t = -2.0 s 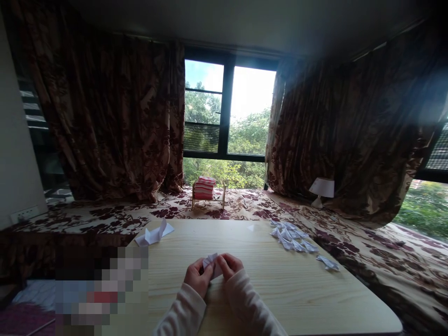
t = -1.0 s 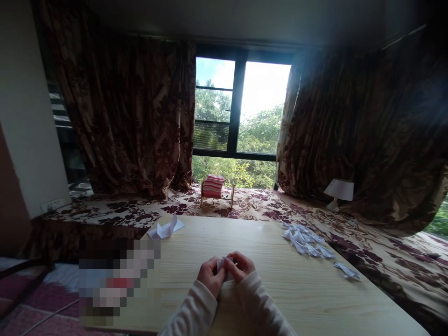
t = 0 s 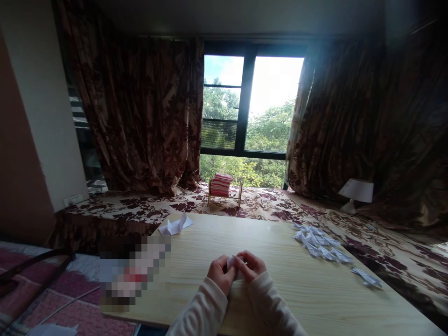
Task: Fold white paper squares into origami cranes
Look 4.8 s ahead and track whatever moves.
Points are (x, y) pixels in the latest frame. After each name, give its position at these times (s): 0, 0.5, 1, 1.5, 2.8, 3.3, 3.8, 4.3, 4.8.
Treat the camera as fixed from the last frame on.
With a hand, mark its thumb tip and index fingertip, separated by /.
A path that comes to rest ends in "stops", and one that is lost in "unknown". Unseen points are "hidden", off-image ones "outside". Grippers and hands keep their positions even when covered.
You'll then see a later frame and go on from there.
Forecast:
right hand: (235, 259)/(235, 261) (235, 259)/(236, 262) (236, 259)/(236, 261) (235, 259)/(236, 261) (235, 259)/(236, 262) (235, 259)/(236, 263) (248, 246)/(238, 256) (240, 253)/(241, 260) (244, 249)/(241, 262)

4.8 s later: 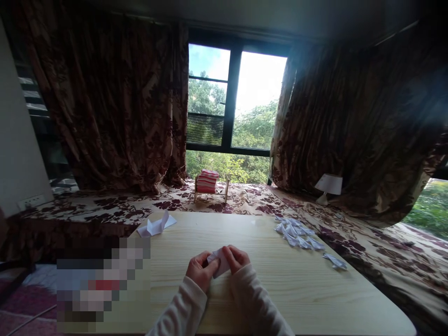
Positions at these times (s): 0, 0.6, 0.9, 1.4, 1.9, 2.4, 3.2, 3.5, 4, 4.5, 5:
left hand: (220, 257)/(218, 263) (218, 251)/(218, 259) (222, 257)/(222, 264) (222, 258)/(222, 262) (225, 263)/(225, 269) (226, 264)/(225, 269) (225, 263)/(224, 269) (222, 262)/(224, 262) (222, 264)/(224, 264) (220, 262)/(222, 258) (219, 257)/(222, 261)
right hand: (227, 246)/(224, 259) (221, 255)/(223, 263) (224, 250)/(223, 255) (227, 257)/(227, 254) (228, 262)/(225, 253) (228, 263)/(224, 257) (227, 258)/(228, 264) (227, 258)/(228, 264) (228, 257)/(229, 262) (228, 260)/(226, 267) (227, 261)/(227, 268)

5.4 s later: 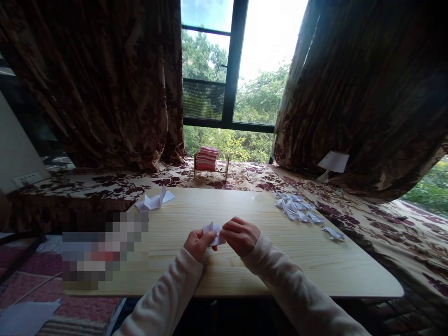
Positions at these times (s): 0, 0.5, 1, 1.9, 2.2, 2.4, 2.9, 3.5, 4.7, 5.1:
right hand: (223, 234)/(221, 241) (224, 224)/(219, 227) (220, 228)/(222, 234) (225, 236)/(220, 227) (224, 233)/(219, 231) (226, 232)/(221, 232) (222, 230)/(218, 233) (221, 229)/(217, 234) (221, 232)/(220, 238) (221, 233)/(219, 238)

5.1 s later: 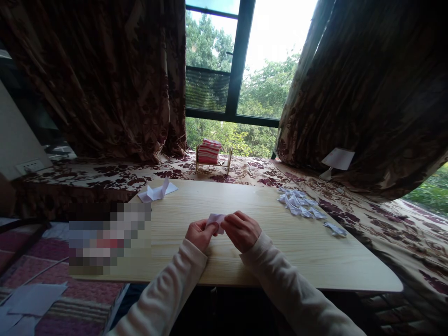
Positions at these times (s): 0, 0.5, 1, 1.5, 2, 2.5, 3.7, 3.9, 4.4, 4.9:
partly folded white origami paper: (216, 223) (215, 222) (216, 221) (219, 228) (209, 217) (213, 224) (218, 228) (219, 228) (217, 228) (220, 233)
left hand: (218, 222)/(219, 222) (216, 218)/(217, 222) (219, 220)/(220, 224) (223, 224)/(223, 229) (207, 214)/(210, 215) (214, 217)/(216, 217) (222, 223)/(223, 220) (224, 224)/(224, 222) (220, 223)/(221, 223) (225, 228)/(222, 234)
right hand: (224, 224)/(222, 230) (230, 220)/(223, 222) (226, 218)/(226, 222) (224, 222)/(225, 228) (224, 223)/(223, 215) (221, 232)/(219, 219) (225, 222)/(225, 226) (226, 221)/(225, 226) (225, 221)/(223, 223) (222, 221)/(223, 229)

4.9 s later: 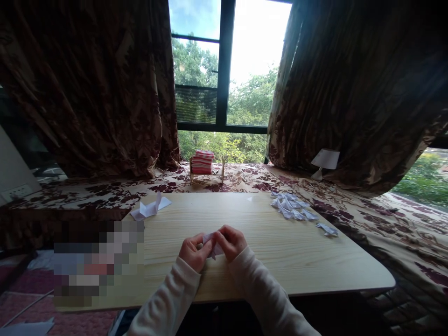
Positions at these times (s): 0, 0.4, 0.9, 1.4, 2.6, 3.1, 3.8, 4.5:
partly folded white origami paper: (213, 245) (215, 240) (214, 243) (213, 241) (213, 245) (207, 235) stops
left hand: (218, 240)/(216, 246) (215, 236)/(219, 238) (217, 242)/(221, 240) (216, 240)/(219, 241) (217, 240)/(216, 246) (211, 233)/(211, 235) stops
right hand: (215, 233)/(217, 241) (218, 228)/(218, 236) (214, 235)/(215, 241) (222, 225)/(218, 241) (217, 232)/(217, 241) (212, 238)/(216, 248) stops

